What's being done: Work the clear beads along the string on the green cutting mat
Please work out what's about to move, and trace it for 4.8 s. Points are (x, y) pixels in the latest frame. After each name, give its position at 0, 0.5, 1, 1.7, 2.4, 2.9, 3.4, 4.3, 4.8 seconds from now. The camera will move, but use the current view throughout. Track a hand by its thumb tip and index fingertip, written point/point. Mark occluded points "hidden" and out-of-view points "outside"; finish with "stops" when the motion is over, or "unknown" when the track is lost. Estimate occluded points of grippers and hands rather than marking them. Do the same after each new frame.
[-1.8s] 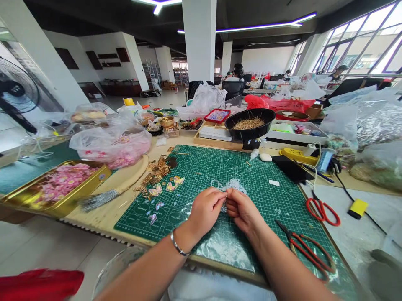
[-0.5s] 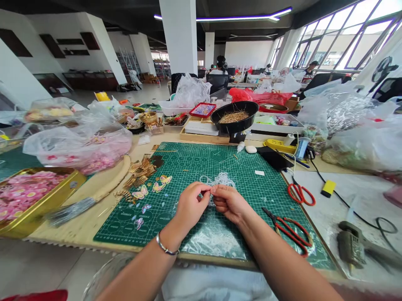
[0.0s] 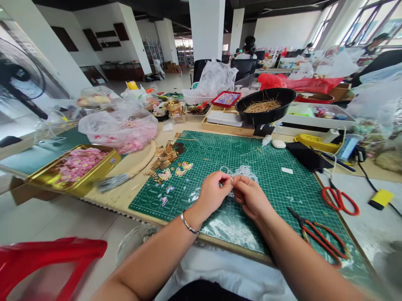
left hand: (230, 182)/(233, 182) (222, 173)/(222, 173) (230, 181)/(233, 180) (230, 180)/(235, 180) (229, 181)/(231, 179) (208, 186)/(209, 189) (220, 195)/(221, 196) (166, 219)/(168, 222) (212, 179)/(215, 180)
right hand: (231, 181)/(235, 185) (231, 183)/(236, 185) (230, 183)/(234, 187) (231, 182)/(235, 186) (231, 180)/(234, 184) (228, 184)/(229, 189) (226, 196)/(227, 199) (223, 191)/(230, 197) (227, 187)/(231, 194)

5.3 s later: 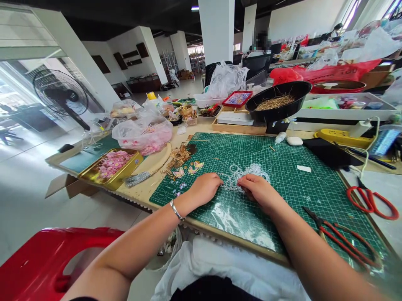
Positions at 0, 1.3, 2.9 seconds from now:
left hand: (219, 184)/(224, 184) (223, 187)/(226, 188) (152, 123)/(156, 123)

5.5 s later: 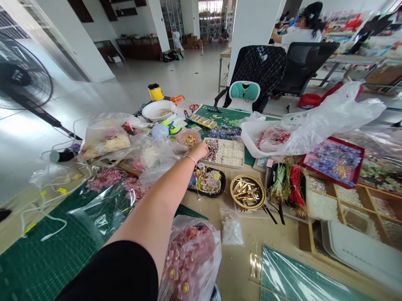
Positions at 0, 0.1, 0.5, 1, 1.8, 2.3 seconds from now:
left hand: (207, 155)/(209, 154) (210, 153)/(209, 153) (206, 154)/(208, 154) (220, 172)/(225, 175) (203, 190)/(206, 189) (204, 190)/(206, 189)

